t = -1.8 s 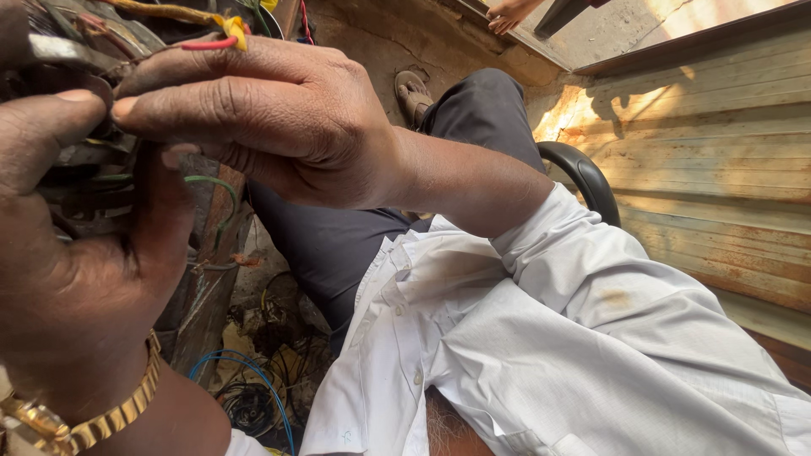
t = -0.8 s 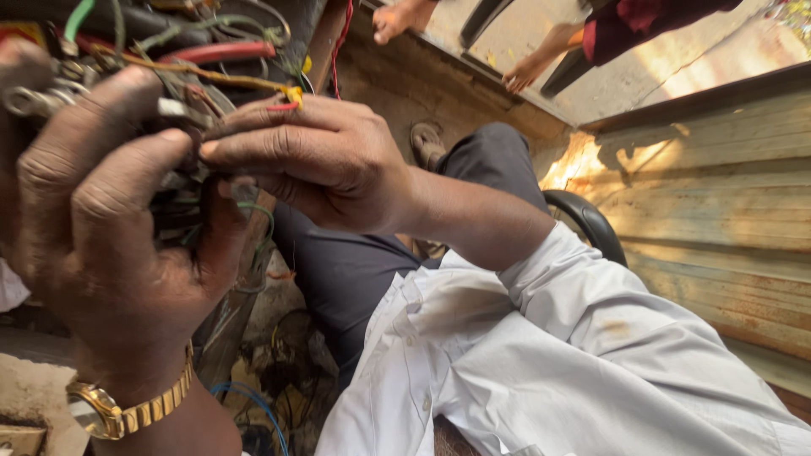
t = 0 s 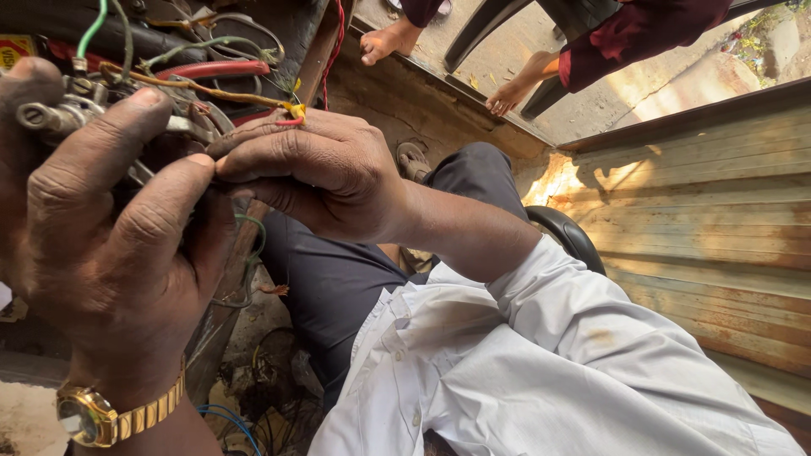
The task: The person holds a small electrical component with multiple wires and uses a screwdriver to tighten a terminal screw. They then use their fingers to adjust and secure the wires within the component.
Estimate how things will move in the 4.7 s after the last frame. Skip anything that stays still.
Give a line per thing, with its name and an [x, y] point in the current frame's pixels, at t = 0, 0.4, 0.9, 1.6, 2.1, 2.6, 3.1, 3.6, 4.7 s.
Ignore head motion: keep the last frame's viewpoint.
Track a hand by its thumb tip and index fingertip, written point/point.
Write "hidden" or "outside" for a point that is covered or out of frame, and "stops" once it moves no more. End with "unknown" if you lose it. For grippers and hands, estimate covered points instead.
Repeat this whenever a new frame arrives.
small electric motor with wires: [139, 155] [136, 159] [144, 158] [150, 156] [150, 152] [149, 152] [158, 162] stops
left hand: [245, 187]/[208, 159] [234, 192]/[211, 169] [241, 187]/[216, 172] [234, 185]/[190, 166] [238, 183]/[193, 159] [236, 185]/[190, 161] [239, 199]/[194, 174] [242, 201]/[198, 170] [232, 212]/[195, 182]
right hand: [236, 196]/[225, 165] [241, 208]/[223, 171] [247, 199]/[233, 164] [257, 195]/[221, 175] [262, 190]/[223, 174] [265, 194]/[223, 173] [268, 203]/[223, 191] [266, 207]/[221, 191] [267, 206]/[232, 186]

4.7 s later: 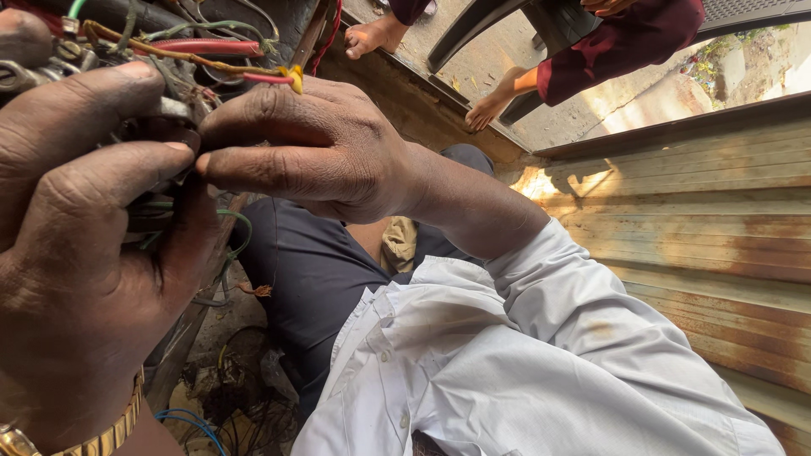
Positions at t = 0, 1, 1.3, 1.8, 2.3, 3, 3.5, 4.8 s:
small electric motor with wires: [124, 134] [120, 127] [122, 127] [167, 128] [183, 113] [186, 115] [191, 118] [98, 142]
left hand: [211, 197]/[172, 159] [221, 172]/[169, 153] [215, 172]/[166, 154] [219, 171]/[179, 123] [224, 155]/[138, 76] [207, 161]/[136, 88] [205, 145]/[135, 76] [201, 182]/[97, 140]
right hand: [250, 193]/[214, 168] [238, 196]/[213, 170] [236, 197]/[211, 171] [243, 153]/[224, 141] [243, 139]/[243, 131] [230, 134]/[238, 117] [228, 129]/[245, 104] [242, 190]/[192, 170]

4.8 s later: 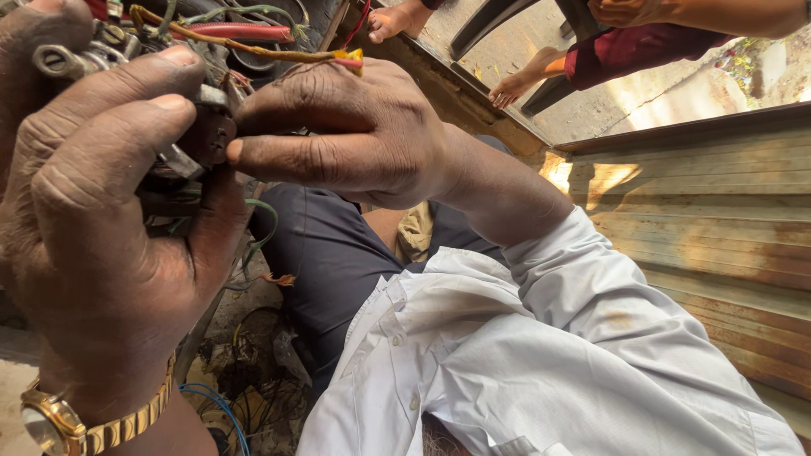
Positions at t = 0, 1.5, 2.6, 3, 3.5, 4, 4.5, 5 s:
left hand: [247, 162]/[162, 118] [241, 164]/[200, 136] [242, 170]/[200, 128] [233, 164]/[197, 131] [230, 163]/[192, 133] [239, 170]/[201, 142] [238, 175]/[191, 138] [239, 179]/[191, 139]
right hand: [282, 171]/[240, 150] [273, 180]/[236, 164] [273, 187]/[238, 172] [271, 187]/[233, 163] [272, 176]/[240, 151] [272, 170]/[238, 152] [283, 174]/[242, 158] [284, 181]/[250, 166]

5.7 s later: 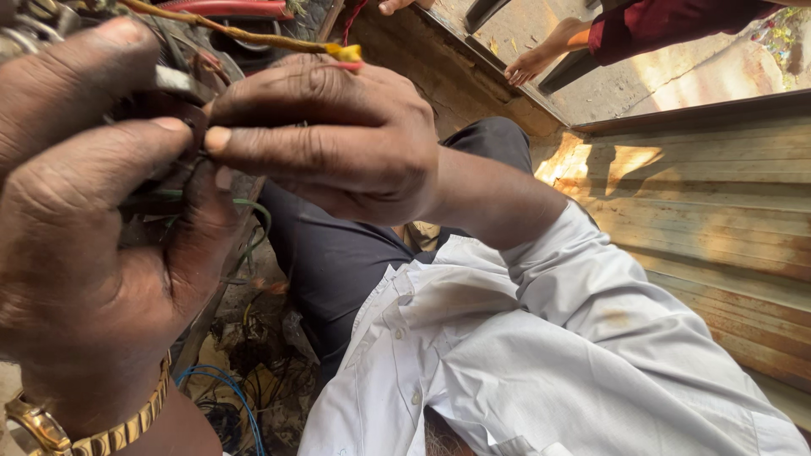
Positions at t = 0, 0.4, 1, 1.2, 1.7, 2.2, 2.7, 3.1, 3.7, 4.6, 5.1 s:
small electric motor with wires: [127, 111] [111, 119] [123, 132] [131, 124] [131, 105] [114, 86] [128, 118] [128, 141] [90, 118] [106, 112] [113, 102]
left hand: [223, 167]/[154, 122] [213, 173]/[143, 128] [219, 179]/[152, 141] [229, 161]/[163, 130] [213, 146]/[170, 125] [204, 155]/[141, 119] [201, 174]/[139, 130] [206, 195]/[133, 139] [176, 171]/[99, 116] [224, 170]/[126, 90] [212, 186]/[87, 103]
right hand: [231, 179]/[204, 140] [243, 160]/[237, 84] [240, 172]/[247, 112] [244, 167]/[255, 94] [255, 153]/[270, 73] [246, 164]/[217, 114] [257, 187]/[216, 156] [242, 185]/[202, 163] [232, 166]/[173, 139] [226, 169]/[204, 131] [226, 152]/[205, 122]

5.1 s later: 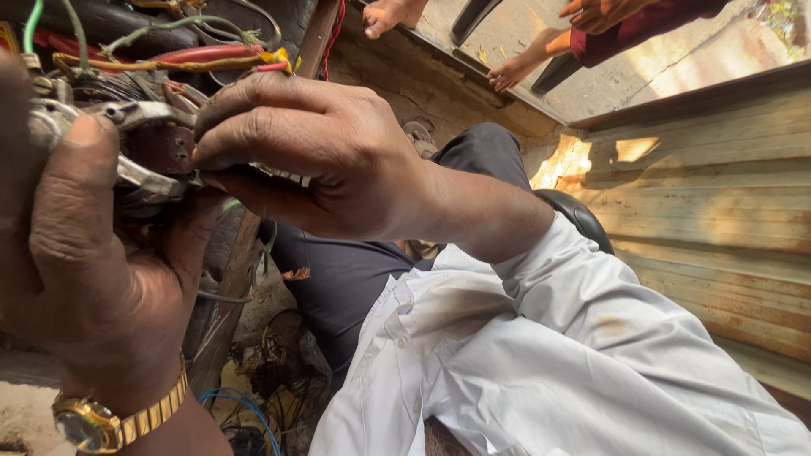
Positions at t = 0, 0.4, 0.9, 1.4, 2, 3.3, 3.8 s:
left hand: [215, 214]/[93, 149] [213, 218]/[87, 153] [222, 207]/[100, 130] [249, 191]/[154, 141] [254, 189]/[153, 143] [229, 180]/[160, 140] [223, 177]/[152, 131]
right hand: [223, 182]/[200, 156] [234, 180]/[199, 150] [212, 181]/[202, 142] [214, 183]/[206, 141] [213, 186]/[210, 141] [221, 184]/[211, 146] [219, 179]/[203, 139]

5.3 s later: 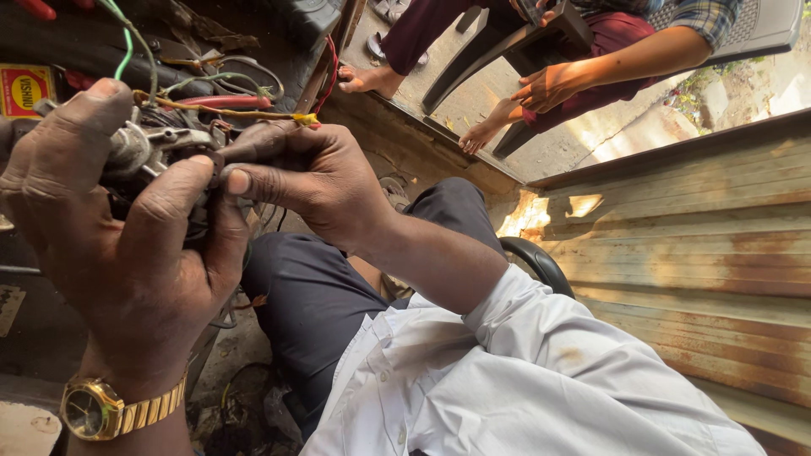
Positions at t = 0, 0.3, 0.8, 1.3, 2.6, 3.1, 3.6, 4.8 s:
small electric motor with wires: [155, 165] [152, 166] [161, 163] [175, 169] [182, 165] [196, 165] [186, 166] [211, 170]
left hand: [235, 187]/[196, 160] [220, 200]/[190, 170] [219, 201]/[199, 165] [233, 228]/[208, 170] [235, 220]/[203, 156] [249, 213]/[172, 146] [238, 226]/[159, 157] [260, 201]/[210, 142]
right hand: [242, 182]/[230, 168] [241, 183]/[229, 168] [246, 188]/[234, 173] [243, 209]/[239, 182] [254, 200]/[249, 165] [261, 196]/[257, 169] [264, 193]/[251, 172] [274, 178]/[267, 151]

